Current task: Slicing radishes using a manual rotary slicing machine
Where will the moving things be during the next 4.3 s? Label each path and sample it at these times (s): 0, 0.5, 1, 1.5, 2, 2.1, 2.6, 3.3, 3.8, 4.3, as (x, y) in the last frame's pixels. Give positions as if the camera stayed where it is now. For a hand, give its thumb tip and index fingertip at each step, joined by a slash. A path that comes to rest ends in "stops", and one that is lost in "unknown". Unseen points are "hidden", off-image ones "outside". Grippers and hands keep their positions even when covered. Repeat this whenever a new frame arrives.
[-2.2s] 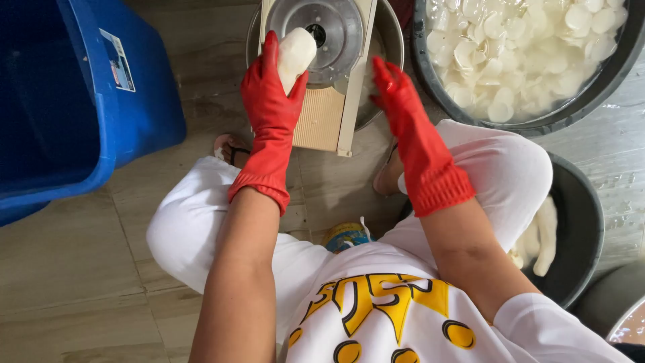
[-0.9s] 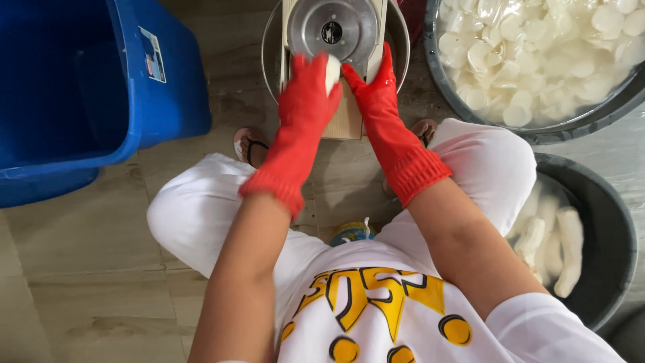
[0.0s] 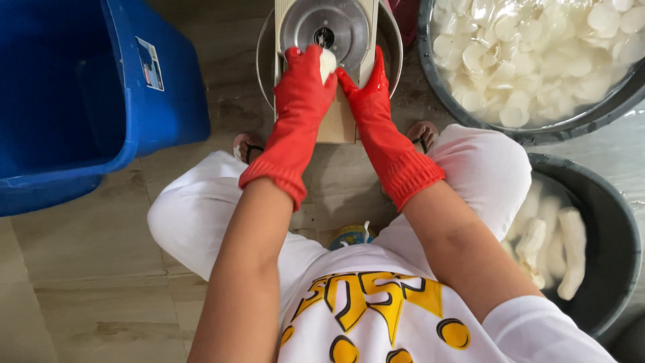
peeled white radish: (324, 65) (324, 66) (323, 70) (324, 77) (321, 85) (320, 104) (322, 102) (326, 64) (325, 97) (322, 91)
left hand: (331, 77)/(319, 56) (330, 79)/(317, 54) (330, 82)/(319, 59) (329, 91)/(319, 67) (327, 97)/(318, 71) (326, 120)/(316, 93) (327, 117)/(319, 92) (332, 76)/(318, 53) (328, 117)/(319, 85) (325, 110)/(318, 77)

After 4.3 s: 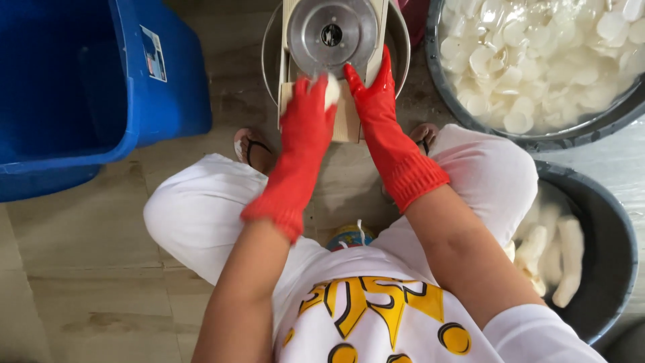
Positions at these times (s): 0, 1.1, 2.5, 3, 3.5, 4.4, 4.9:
left hand: (331, 110)/(325, 76) (325, 114)/(324, 81) (322, 120)/(321, 89) stops

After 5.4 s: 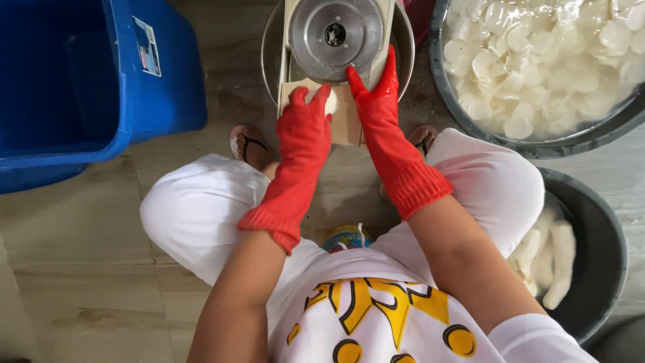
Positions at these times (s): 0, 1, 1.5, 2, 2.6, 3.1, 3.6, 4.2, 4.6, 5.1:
peeled white radish: (328, 101) (331, 101) (332, 101) (331, 100) (334, 80) (334, 78) (338, 79) (338, 83) (342, 63) (340, 71)
left hand: (324, 121)/(325, 88) (326, 119)/(327, 88) (328, 120)/(329, 87) (328, 118)/(328, 86) (329, 99)/(331, 64) (328, 95)/(329, 62) (333, 94)/(332, 63) (335, 99)/(329, 68) (339, 74)/(326, 46) (325, 83)/(324, 53)

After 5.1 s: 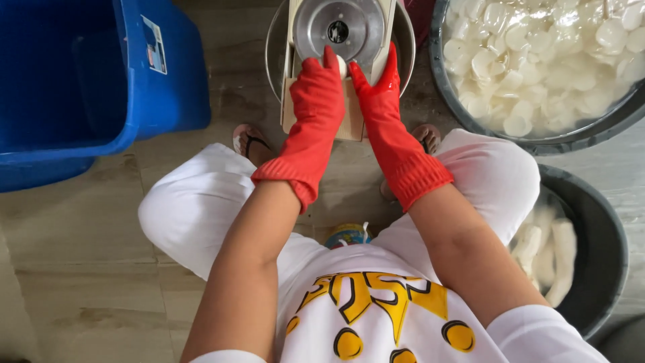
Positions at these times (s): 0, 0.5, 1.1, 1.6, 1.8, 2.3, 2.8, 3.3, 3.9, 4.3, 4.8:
peeled white radish: (340, 67) (344, 51) (335, 76) (335, 85) (337, 73) (338, 68) (341, 67) (343, 62) (345, 56) (343, 64) (335, 61)
left hand: (325, 78)/(324, 48) (331, 60)/(326, 30) (324, 85)/(323, 60) (323, 95)/(323, 67) (323, 85)/(324, 57) (327, 79)/(326, 49) (332, 84)/(329, 48) (333, 74)/(331, 44) (333, 69)/(332, 33) (335, 72)/(332, 44) (335, 78)/(328, 41)

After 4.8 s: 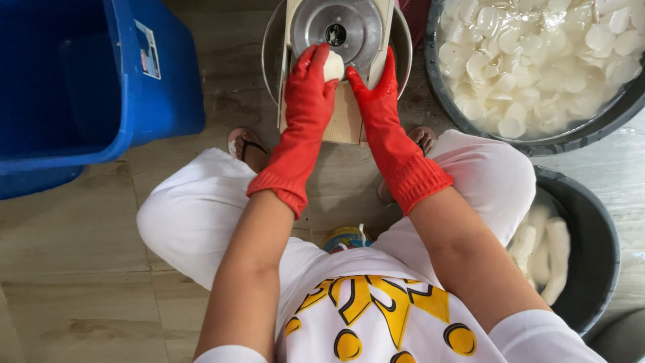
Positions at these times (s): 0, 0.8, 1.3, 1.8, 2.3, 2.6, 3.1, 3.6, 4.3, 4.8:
peeled white radish: (333, 67) (335, 94) (336, 99) (342, 73) (338, 78) (334, 89) (335, 88) (334, 87) (340, 73) (334, 76)
left hand: (332, 84)/(326, 46) (336, 109)/(324, 71) (331, 113)/(333, 82) (332, 79)/(336, 49) (331, 89)/(332, 57) (327, 105)/(327, 70) (330, 103)/(330, 67) (328, 103)/(329, 66) (334, 88)/(336, 51) (324, 89)/(330, 51)

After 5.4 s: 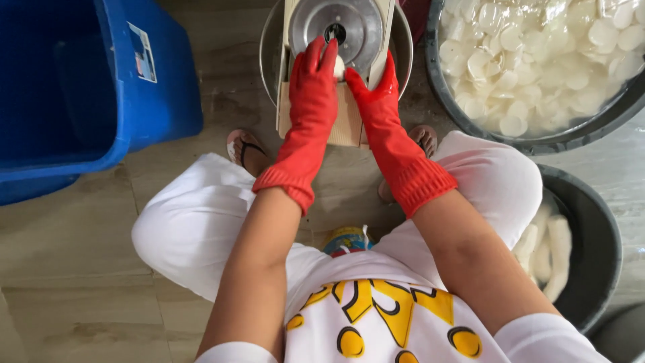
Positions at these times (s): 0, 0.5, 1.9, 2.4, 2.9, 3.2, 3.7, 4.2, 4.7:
peeled white radish: (338, 68) (336, 62) (325, 113) (331, 99) (330, 100) (335, 63) stops
left hand: (328, 79)/(334, 43) (325, 77)/(331, 36) (317, 127)/(320, 92) (324, 115)/(329, 77) (322, 116)/(329, 78) (325, 76)/(332, 37) (329, 71)/(337, 33) (329, 77)/(334, 36) (333, 75)/(337, 37)

